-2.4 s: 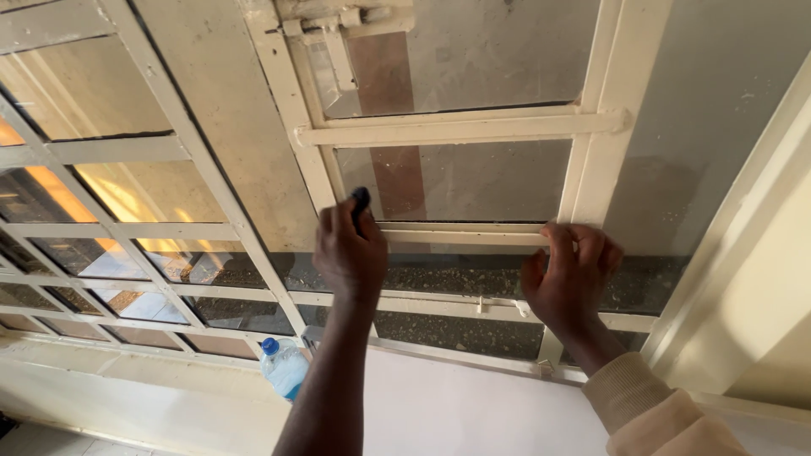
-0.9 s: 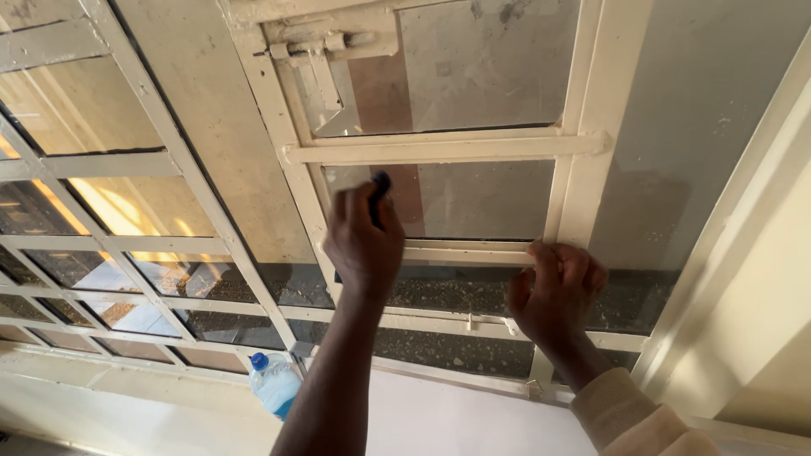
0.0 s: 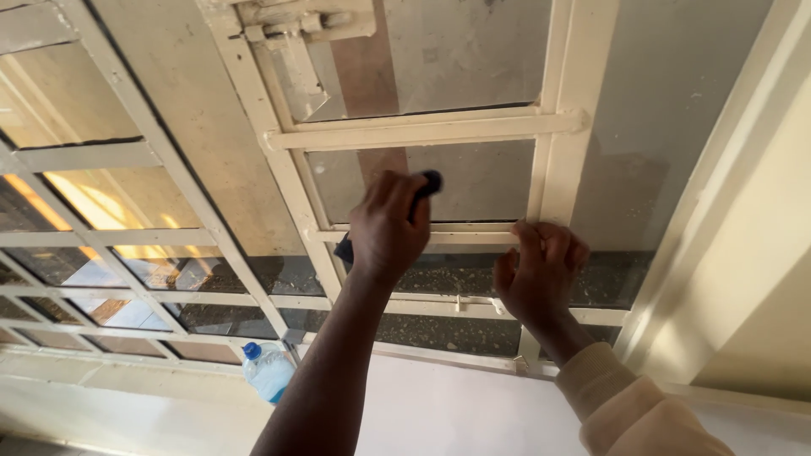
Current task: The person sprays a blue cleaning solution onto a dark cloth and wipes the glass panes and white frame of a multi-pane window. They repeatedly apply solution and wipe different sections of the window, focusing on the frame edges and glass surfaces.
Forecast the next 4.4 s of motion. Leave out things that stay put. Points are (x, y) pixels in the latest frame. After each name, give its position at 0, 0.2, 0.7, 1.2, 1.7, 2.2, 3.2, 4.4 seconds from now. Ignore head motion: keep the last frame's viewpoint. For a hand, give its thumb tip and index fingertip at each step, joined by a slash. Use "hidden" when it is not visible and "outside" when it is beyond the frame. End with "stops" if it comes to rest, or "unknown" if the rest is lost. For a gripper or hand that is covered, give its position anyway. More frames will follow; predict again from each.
dark navy cloth: (418, 193) (392, 165) (428, 165) (473, 199) (451, 179) (513, 193) (508, 289) (552, 155)
left hand: (424, 191)/(424, 182) (395, 167)/(392, 157) (427, 171)/(431, 165) (473, 201)/(477, 192) (453, 182)/(457, 175) (508, 194)/(515, 186) (498, 240)/(507, 236) (415, 111)/(402, 142)
right hand: (510, 250)/(512, 226) (512, 250)/(512, 227) (511, 250)/(510, 226) (509, 250)/(510, 225) (505, 228)/(517, 229) (509, 231)/(521, 238) (531, 254)/(501, 257) (538, 162)/(549, 125)

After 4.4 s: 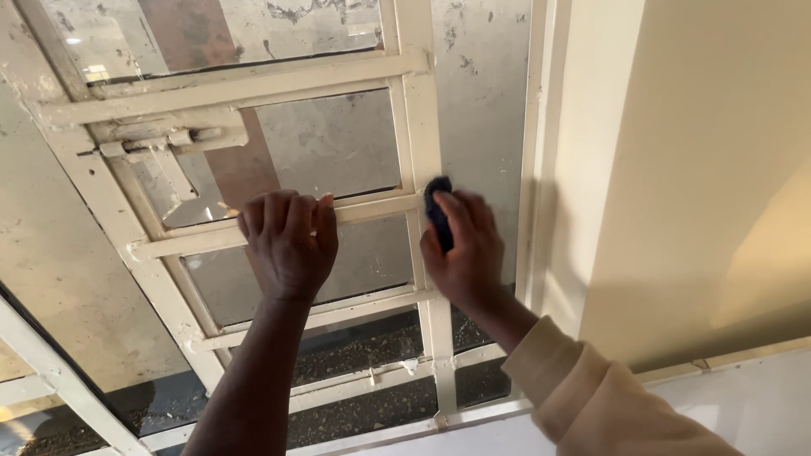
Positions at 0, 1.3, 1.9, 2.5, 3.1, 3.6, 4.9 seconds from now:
dark navy cloth: (438, 215) (417, 248) (428, 219) (412, 247) (409, 223) (414, 242) (465, 238)
right hand: (429, 221)/(432, 194) (427, 262)/(415, 254) (440, 235)/(428, 226) (423, 255)/(413, 248) (411, 240)/(407, 222) (416, 258)/(410, 242) (456, 226)/(460, 208)

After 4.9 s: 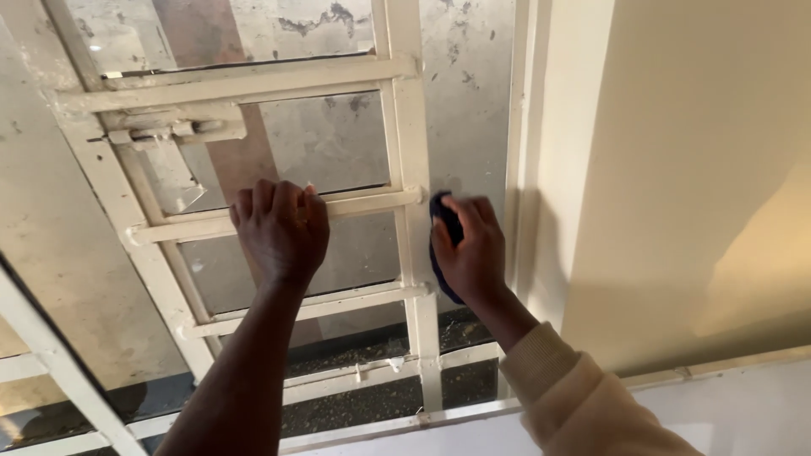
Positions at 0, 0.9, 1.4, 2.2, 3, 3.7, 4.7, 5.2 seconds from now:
dark navy cloth: (446, 232) (445, 191) (448, 217) (475, 202) (487, 229) (451, 233) (488, 258) (486, 226)
right hand: (438, 221)/(442, 203) (444, 206)/(439, 189) (451, 226)/(442, 211) (473, 210)/(470, 197) (483, 244)/(485, 236) (451, 248)/(448, 240) (486, 251)/(490, 239) (491, 208)/(496, 197)

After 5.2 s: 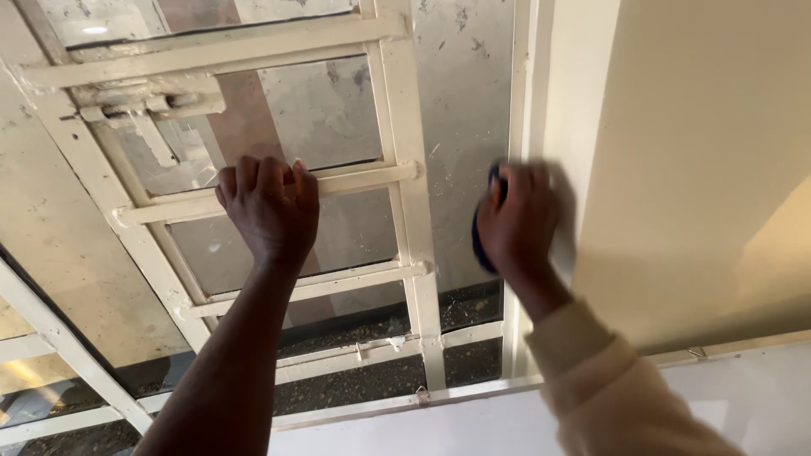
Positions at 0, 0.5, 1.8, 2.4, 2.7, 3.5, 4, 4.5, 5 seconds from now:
dark navy cloth: (489, 208) (490, 204) (468, 252) (454, 235) (457, 245) (456, 275) (471, 267) (467, 266) (472, 281)
right hand: (495, 188)/(499, 176) (497, 191)/(502, 177) (468, 261)/(468, 247) (452, 234)/(448, 227) (459, 248)/(455, 239) (460, 280)/(455, 277) (472, 271)/(466, 264) (464, 268)/(460, 260) (473, 277)/(473, 268)

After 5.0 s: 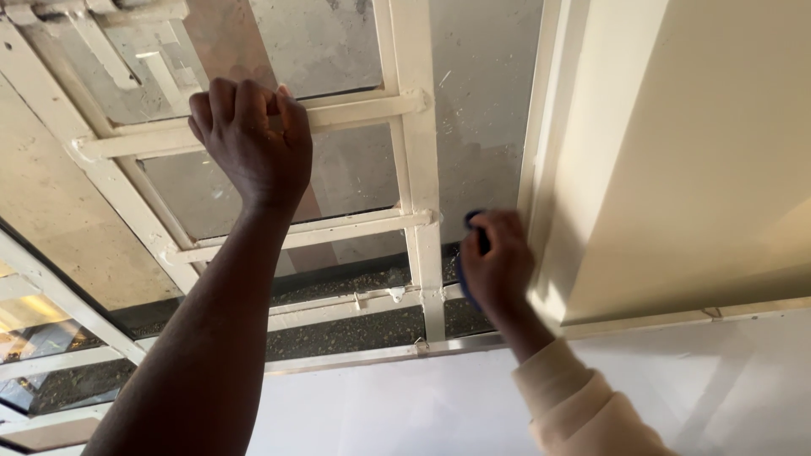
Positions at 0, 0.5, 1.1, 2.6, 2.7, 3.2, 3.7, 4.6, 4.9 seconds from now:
dark navy cloth: (475, 237) (418, 265) (381, 286) (388, 284) (390, 293) (390, 295) (389, 290) (395, 306) (392, 313)
left hand: (275, 97)/(272, 116) (277, 97)/(272, 117) (281, 99)/(277, 118) (281, 99)/(277, 116) (282, 95)/(277, 113) (283, 95)/(277, 115) (289, 96)/(276, 117) (296, 116)/(270, 117) (296, 118)/(275, 121)
right hand: (476, 232)/(477, 222) (425, 276)/(420, 265) (405, 247)/(412, 237) (417, 245)/(421, 244) (417, 256)/(424, 256) (418, 257)/(424, 258) (417, 250)/(420, 250) (422, 280)/(425, 285) (422, 286)/(424, 286)

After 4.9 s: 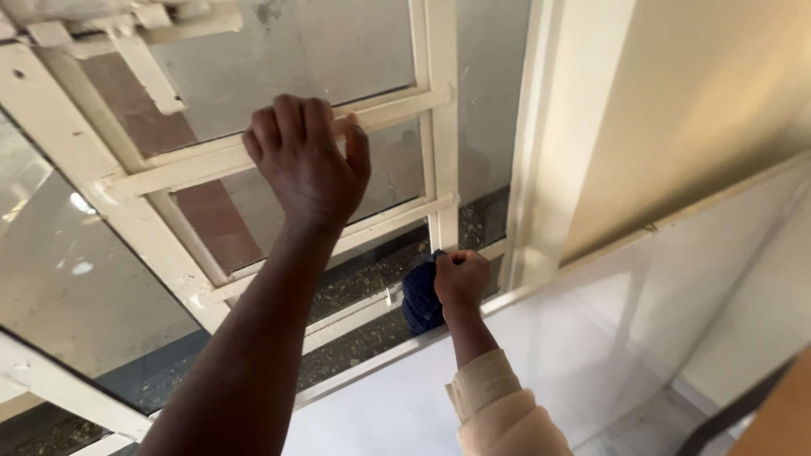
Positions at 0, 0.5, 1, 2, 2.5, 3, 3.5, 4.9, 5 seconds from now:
dark navy cloth: (423, 295) (455, 260) (443, 251) (440, 215) (443, 197) (455, 189) (444, 180) (379, 187) (367, 193)
left hand: (346, 116)/(328, 122) (352, 113)/(331, 123) (352, 109)/(335, 119) (347, 109)/(334, 116) (347, 108)/(335, 117) (345, 109)/(335, 122) (198, 168)/(195, 157) (174, 163)/(170, 174) (170, 167)/(171, 174)
right hand: (445, 262)/(445, 262) (491, 226)/(491, 224) (458, 219)/(467, 208) (446, 188)/(435, 178) (447, 162)/(438, 157) (462, 148)/(457, 135) (454, 140)/(446, 121) (399, 138)/(396, 113) (380, 145)/(371, 119)

